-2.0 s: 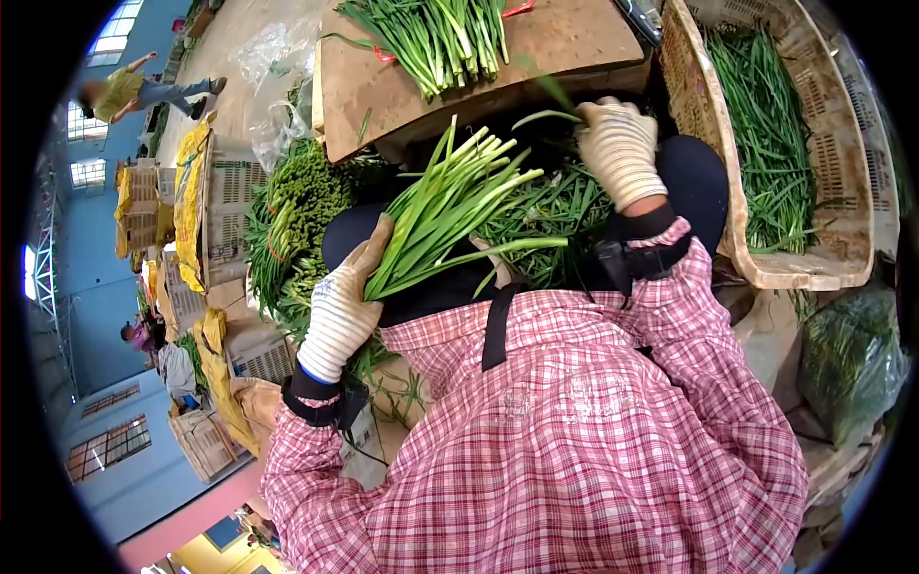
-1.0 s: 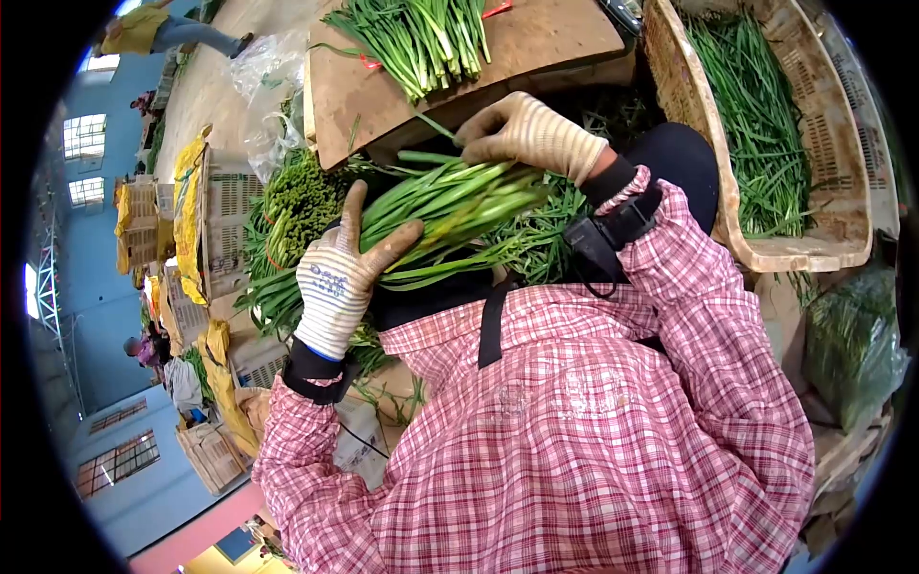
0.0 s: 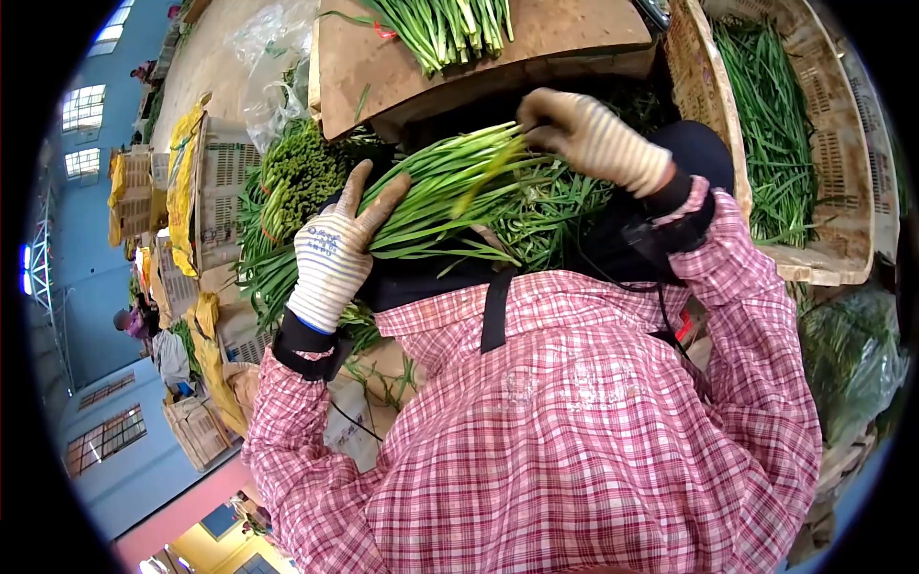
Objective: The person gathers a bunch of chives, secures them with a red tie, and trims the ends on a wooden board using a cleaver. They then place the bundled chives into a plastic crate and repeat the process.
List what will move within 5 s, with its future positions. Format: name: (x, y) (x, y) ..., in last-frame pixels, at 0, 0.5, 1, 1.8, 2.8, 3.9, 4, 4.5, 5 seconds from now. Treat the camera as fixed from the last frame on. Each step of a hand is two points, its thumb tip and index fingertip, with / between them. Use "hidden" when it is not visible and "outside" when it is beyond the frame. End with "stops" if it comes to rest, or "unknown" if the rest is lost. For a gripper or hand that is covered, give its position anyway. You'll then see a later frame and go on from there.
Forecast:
bunch of green chives: (419, 201) (429, 198) (421, 179) (434, 181) (442, 229) (445, 236) (447, 236) (447, 245) (440, 246)
left hand: (349, 235)/(408, 178) (370, 222)/(426, 189) (346, 220)/(408, 173) (339, 225)/(401, 167) (426, 277)/(442, 285) (437, 294)/(447, 273) (442, 294)/(446, 273) (444, 295)/(448, 264) (433, 295)/(442, 283)
right hand: (541, 133)/(530, 118) (506, 114)/(513, 106) (540, 125)/(546, 122) (533, 109)/(523, 97) (550, 101)/(553, 100) (567, 81)/(563, 72) (539, 97)/(533, 84) (535, 128)/(523, 116) (517, 177)/(521, 160)

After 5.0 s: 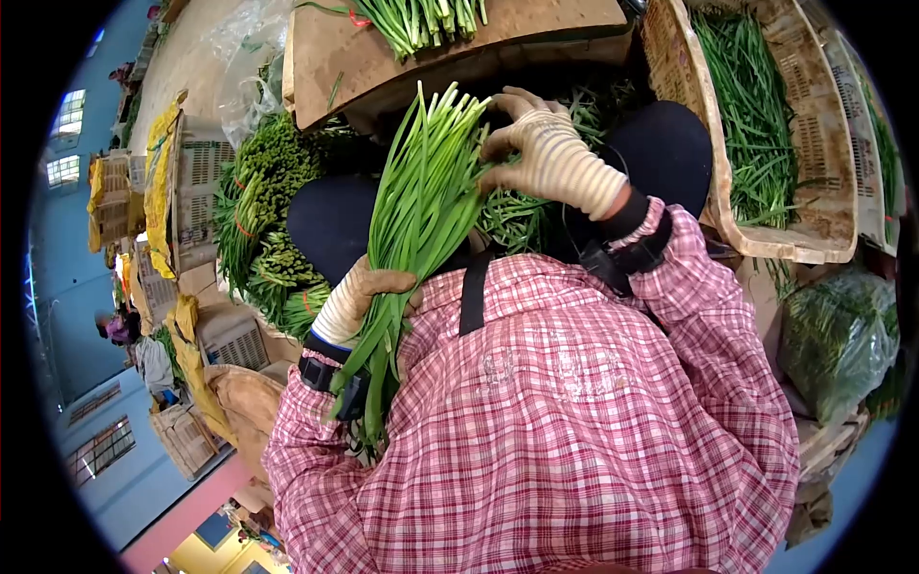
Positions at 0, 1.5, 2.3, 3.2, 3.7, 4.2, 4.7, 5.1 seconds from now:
left hand: (408, 280)/(417, 268) (420, 303)/(423, 273) (394, 292)/(403, 267) (416, 289)/(418, 267) (420, 286)/(420, 259) (424, 287)/(422, 253) (413, 297)/(407, 261) (411, 302)/(406, 264)
right hand: (491, 158)/(496, 141) (481, 119)/(478, 113) (559, 59)/(564, 52) (473, 141)/(467, 123) (487, 150)/(478, 117) (515, 113)/(517, 106) (516, 71)/(520, 70) (473, 118)/(472, 114)

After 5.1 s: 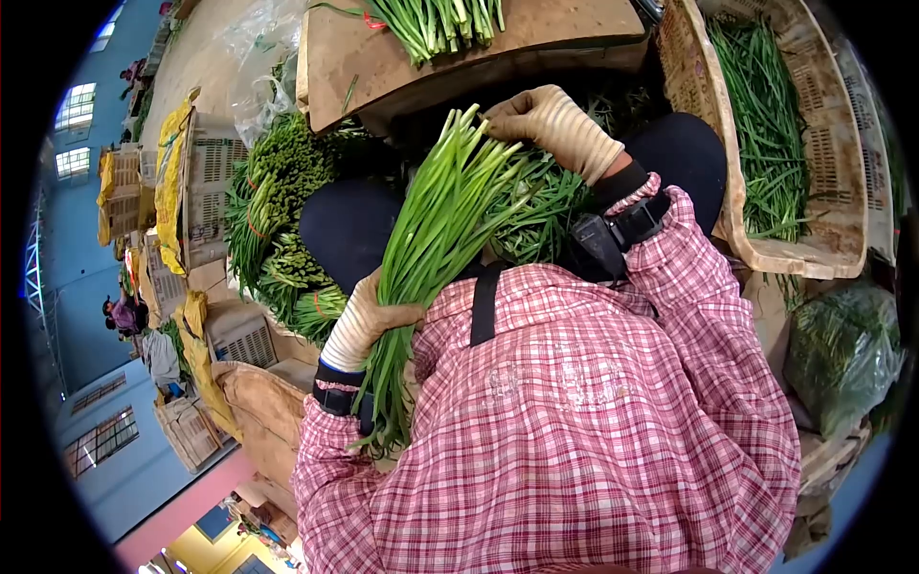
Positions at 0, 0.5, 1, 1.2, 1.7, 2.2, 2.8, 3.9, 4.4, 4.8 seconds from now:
bunch of green chives: (434, 244) (423, 248) (394, 268) (399, 261) (425, 244) (404, 234) (392, 241) (383, 250) (374, 240) (388, 258)
left hand: (423, 310)/(418, 271) (416, 313)/(413, 269) (396, 317)/(398, 277) (412, 292)/(415, 256) (422, 299)/(425, 267) (403, 292)/(412, 266) (384, 296)/(395, 288) (374, 302)/(388, 279) (359, 291)/(380, 307) (363, 312)/(383, 322)
right hand: (489, 127)/(488, 122) (482, 117)/(478, 107) (623, 72)/(615, 64) (433, 188)/(416, 167) (517, 28)/(510, 24) (475, 120)/(477, 92) (579, 59)/(581, 52) (610, 44)/(611, 40) (457, 161)/(458, 165) (452, 123)/(418, 97)

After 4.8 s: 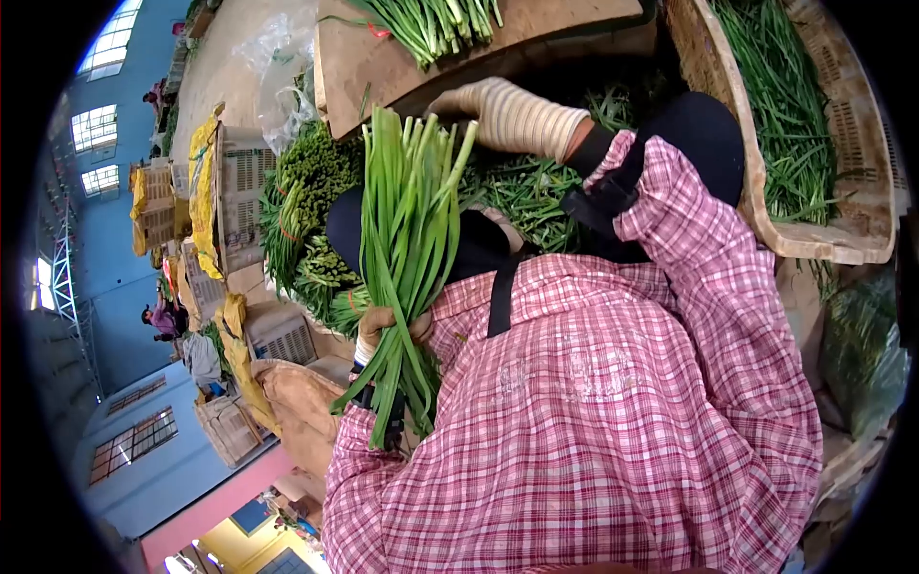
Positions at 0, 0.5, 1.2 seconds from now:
bunch of green chives: (406, 255) (410, 249) (449, 208)
left hand: (384, 307)/(403, 316) (406, 323)/(417, 303) (434, 287)/(413, 202)
right hand: (456, 122)/(421, 101) (508, 164)/(509, 157) (520, 79)/(480, 75)

